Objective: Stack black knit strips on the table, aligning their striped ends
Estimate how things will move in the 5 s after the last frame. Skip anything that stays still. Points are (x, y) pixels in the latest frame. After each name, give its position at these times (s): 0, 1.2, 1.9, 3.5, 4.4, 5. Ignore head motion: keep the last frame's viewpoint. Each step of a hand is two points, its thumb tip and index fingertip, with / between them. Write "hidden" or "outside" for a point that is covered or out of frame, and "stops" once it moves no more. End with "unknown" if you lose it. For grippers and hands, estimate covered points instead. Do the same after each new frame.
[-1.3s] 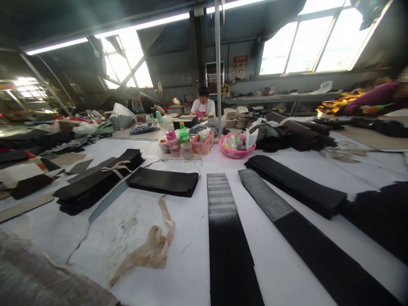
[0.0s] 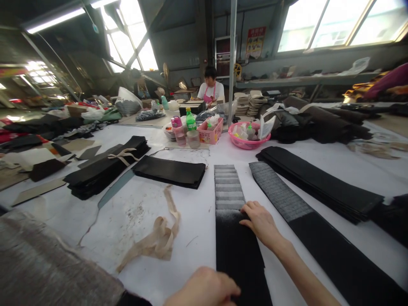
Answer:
black knit strip with pale end: (241, 258) (241, 268) (240, 261) stops
black knit strip with pale end: (347, 263) (347, 263) outside hidden (281, 275) (286, 278)
left hand: (226, 268)/(230, 264) (228, 238)/(234, 229) (224, 240)/(235, 233) (238, 257)/(247, 252) outside/(285, 275) (276, 298)/(282, 288)
right hand: (244, 219)/(243, 215) (248, 225)/(247, 211) (312, 227)/(304, 218) unknown

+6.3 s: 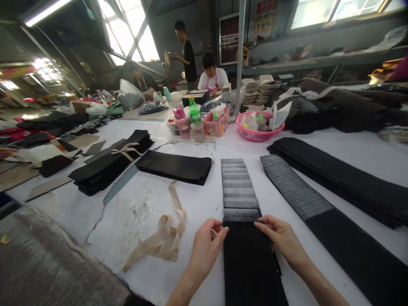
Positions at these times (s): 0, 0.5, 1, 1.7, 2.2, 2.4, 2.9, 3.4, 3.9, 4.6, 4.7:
black knit strip with pale end: (251, 266) (250, 257) (251, 252) (249, 251) (249, 251) (249, 251) (250, 250) (250, 250) (250, 250) (250, 255) (251, 258)
left hand: (226, 228)/(223, 229) (229, 216)/(225, 225) (229, 215)/(225, 224) (227, 213)/(225, 222) (227, 214)/(224, 222) (227, 214)/(224, 223) (228, 214)/(224, 224) (228, 214)/(224, 224) (227, 214)/(224, 223) (226, 215)/(225, 216) (226, 217)/(230, 214)
right hand: (256, 221)/(257, 228) (259, 218)/(262, 226) (259, 216)/(261, 224) (257, 214)/(263, 225) (258, 214)/(262, 224) (258, 214)/(262, 224) (259, 214)/(262, 224) (258, 215)/(263, 224) (258, 215)/(262, 224) (259, 213)/(266, 218) (259, 213)/(265, 217)

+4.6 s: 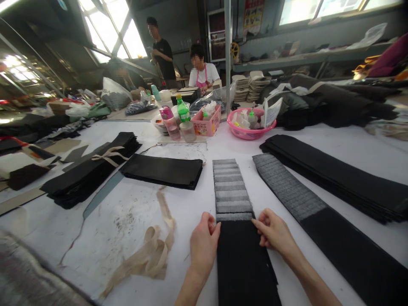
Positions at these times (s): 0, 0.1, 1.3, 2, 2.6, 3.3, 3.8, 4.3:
left hand: (217, 223)/(217, 224) (217, 225)/(222, 220) (222, 223)/(227, 218) (225, 220)/(229, 221) (230, 223)/(232, 220) (230, 225)/(235, 219) (229, 225)/(234, 219) (225, 227)/(229, 219)
right hand: (252, 218)/(260, 222) (253, 218)/(259, 221) (238, 218)/(239, 216) (237, 220)/(236, 218) (240, 224)/(232, 219) (242, 223)/(236, 222) (244, 224)/(237, 221) (245, 224)/(237, 220)

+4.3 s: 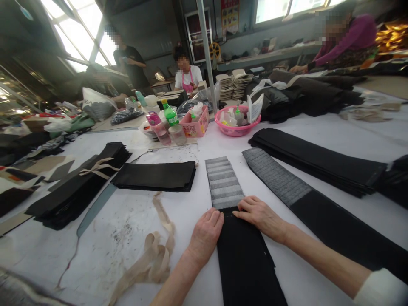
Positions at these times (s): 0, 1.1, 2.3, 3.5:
black knit strip with pale end: (247, 258) (248, 263) (253, 265) (253, 263)
left hand: (222, 222)/(225, 214) (211, 227)/(217, 224) (231, 226)/(239, 212) (235, 224)/(246, 211)
right hand: (240, 216)/(232, 214) (240, 216)/(234, 215) (249, 215)/(242, 214) (258, 217)/(248, 213)

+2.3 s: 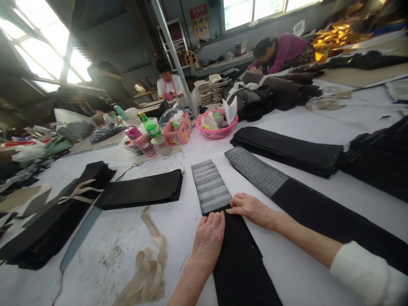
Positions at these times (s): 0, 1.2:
right hand: (233, 212)/(227, 213) (241, 213)/(233, 211)

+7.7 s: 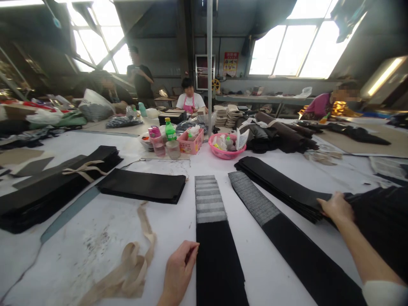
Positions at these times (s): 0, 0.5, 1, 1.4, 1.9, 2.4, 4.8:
black knit strip with pale end: (219, 262) (219, 262) (219, 263) (218, 264) (220, 271) (217, 282) (221, 305)
black knit strip with pale end: (311, 259) (311, 259) (311, 259) (311, 259) (311, 259) (311, 259) outside
left hand: (197, 250)/(199, 251) (201, 257)/(203, 252) (199, 258)/(203, 256) (207, 231)/(206, 217) (206, 230)/(204, 226) (205, 246)/(208, 235) (219, 273)/(222, 264)
right hand: (320, 198)/(335, 191) (237, 220)/(236, 218) (217, 222)/(217, 217) (220, 226)/(214, 224) (221, 246)/(221, 226) (232, 288)/(233, 250) outside

